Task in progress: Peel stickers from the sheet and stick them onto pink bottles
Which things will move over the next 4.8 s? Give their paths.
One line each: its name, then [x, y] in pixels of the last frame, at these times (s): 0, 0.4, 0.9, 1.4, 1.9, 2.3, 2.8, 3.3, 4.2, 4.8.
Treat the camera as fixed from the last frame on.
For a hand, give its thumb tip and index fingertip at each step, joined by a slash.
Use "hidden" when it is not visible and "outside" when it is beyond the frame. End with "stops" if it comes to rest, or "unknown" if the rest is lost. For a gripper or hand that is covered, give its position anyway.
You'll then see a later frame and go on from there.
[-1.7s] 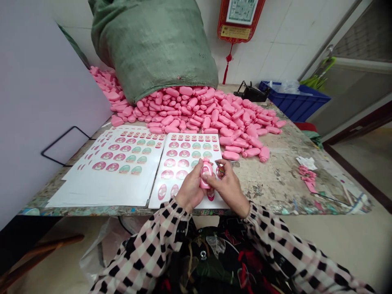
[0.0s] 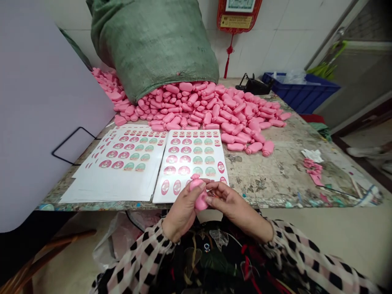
pink plastic bottle: [198, 194] [209, 174] [216, 169] [216, 169] [216, 168] [216, 169] [216, 169] [216, 169] [214, 169] [212, 170]
pink oval sticker: [221, 167] [221, 167] [221, 167] [221, 167] [221, 167] [221, 167] [221, 167] [221, 167] [221, 167] [228, 163]
left hand: [204, 185]/[210, 180] [213, 177]/[212, 177] [220, 175]/[216, 169] [221, 176]/[218, 168] [221, 176]/[218, 167] [222, 176]/[217, 168] [222, 176]/[218, 167] [222, 177]/[219, 165] [222, 177]/[219, 161] [223, 173]/[217, 158]
right hand: [210, 196]/[206, 190] [232, 165]/[230, 165] [229, 163]/[229, 165] [228, 165]/[227, 166] [229, 163]/[228, 164] [228, 165]/[228, 167] [226, 163]/[228, 166] [227, 163]/[228, 165] [225, 165]/[229, 166] [234, 163]/[235, 164]

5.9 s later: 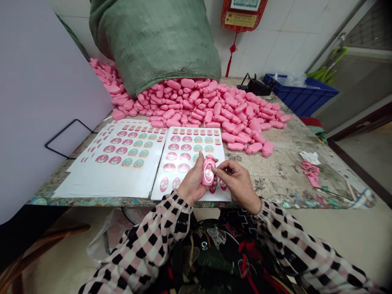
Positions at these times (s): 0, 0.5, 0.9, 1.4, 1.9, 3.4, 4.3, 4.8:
pink plastic bottle: [208, 171] [206, 175] [175, 195] [101, 258] hidden hidden hidden hidden
pink plastic bottle: [236, 146] [236, 146] [236, 146] [236, 146] [240, 148] [217, 189] stops
pink oval sticker: [208, 171] [208, 179] [177, 199] [97, 263] hidden hidden hidden hidden
left hand: [204, 152]/[218, 163] [214, 168]/[212, 169] [180, 182]/[182, 186] [99, 240]/[107, 242] [122, 240]/[119, 241] [221, 195]/[217, 188] [220, 194]/[217, 181] [220, 194]/[217, 180]
right hand: [215, 170]/[218, 172] [226, 168]/[227, 169] [243, 151]/[242, 148] [239, 149]/[237, 143] [241, 156]/[243, 147] [232, 177]/[231, 179] stops

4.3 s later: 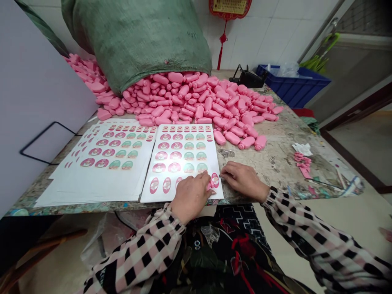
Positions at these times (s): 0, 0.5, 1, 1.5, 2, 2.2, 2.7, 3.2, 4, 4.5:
pink plastic bottle: [209, 186] [209, 186] [209, 187] [209, 186] [209, 187] [208, 187] [209, 185] [208, 183] [204, 180] [196, 182]
pink oval sticker: [215, 180] [215, 180] [215, 180] [215, 180] [215, 180] [215, 180] [215, 180] [215, 180] [223, 175] [198, 182]
left hand: [212, 193]/[209, 179] [212, 192]/[208, 178] [212, 192]/[209, 177] [212, 193]/[209, 179] [213, 194]/[210, 178] [212, 193]/[211, 177] [214, 192]/[211, 175] [215, 194]/[212, 172] [216, 188]/[211, 170] [187, 161]/[205, 167]
right hand: [223, 175]/[223, 177] [223, 174]/[223, 176] [224, 181]/[223, 183] [223, 179]/[222, 181] [222, 174]/[222, 176] [225, 179]/[224, 181] [225, 184]/[225, 186] [221, 177]/[224, 180] [229, 174]/[232, 176] [206, 180]/[210, 183]

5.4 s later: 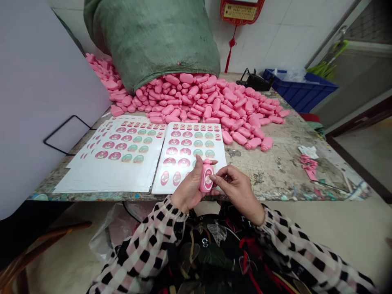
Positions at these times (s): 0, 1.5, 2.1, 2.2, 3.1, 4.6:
pink plastic bottle: [206, 176] [120, 241] hidden hidden hidden hidden
pink plastic bottle: [227, 137] [225, 133] [195, 196] [189, 188] [201, 182] [202, 182]
left hand: [202, 158]/[217, 163] [121, 239]/[121, 241] [200, 186]/[204, 180] [198, 185]/[198, 179] [205, 186]/[202, 181] [208, 187]/[207, 174]
right hand: [215, 176]/[217, 179] [222, 138]/[227, 135] [201, 200]/[195, 193] [213, 188]/[207, 187] [220, 178]/[220, 179] [215, 178]/[219, 181]

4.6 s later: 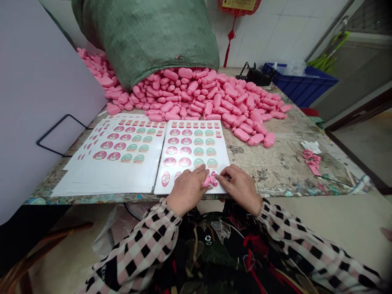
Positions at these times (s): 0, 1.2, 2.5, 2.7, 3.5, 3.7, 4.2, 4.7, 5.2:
pink plastic bottle: [206, 181] [204, 179] [173, 181] [153, 203] hidden hidden hidden hidden hidden
pink plastic bottle: [255, 140] [255, 140] [255, 140] [255, 140] [227, 161] [200, 191] [194, 189] stops
pink oval sticker: [213, 179] [207, 180] [175, 184] [149, 201] hidden hidden hidden hidden hidden
left hand: [212, 186]/[211, 173] [195, 162]/[212, 167] [178, 174]/[180, 169] [161, 195]/[158, 187] [122, 231]/[121, 223] [170, 208]/[169, 190] [197, 189]/[197, 184] [198, 188]/[197, 178] [200, 189]/[198, 179]
right hand: [219, 176]/[222, 179] [215, 178]/[217, 181] [236, 156]/[238, 154] [250, 143]/[252, 138] [231, 166]/[225, 157] [203, 197]/[200, 187] [216, 174]/[214, 174] [212, 175]/[212, 176] [212, 186]/[211, 187]

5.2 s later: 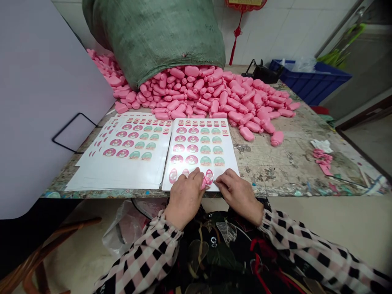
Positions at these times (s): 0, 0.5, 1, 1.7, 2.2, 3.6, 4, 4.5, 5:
pink plastic bottle: [203, 184] [203, 184] [203, 184] [201, 180] [195, 177] [207, 182] [209, 181] [175, 203] [129, 244]
pink oval sticker: [209, 176] [209, 176] [209, 176] [209, 176] [217, 169] [208, 180] [210, 183] [173, 210] hidden
left hand: [207, 186]/[205, 176] [205, 186]/[205, 177] [206, 186]/[205, 177] [205, 187]/[203, 169] [207, 179]/[203, 171] [221, 183]/[216, 167] [222, 187]/[214, 170] [181, 194]/[183, 192] [140, 236]/[135, 239]
right hand: [219, 183]/[217, 185] [218, 172]/[217, 174] [218, 173]/[219, 175] [213, 173]/[217, 176] [223, 167]/[226, 171] [215, 180]/[216, 181] [228, 170]/[230, 171] [256, 133]/[253, 137] [249, 118]/[245, 120]

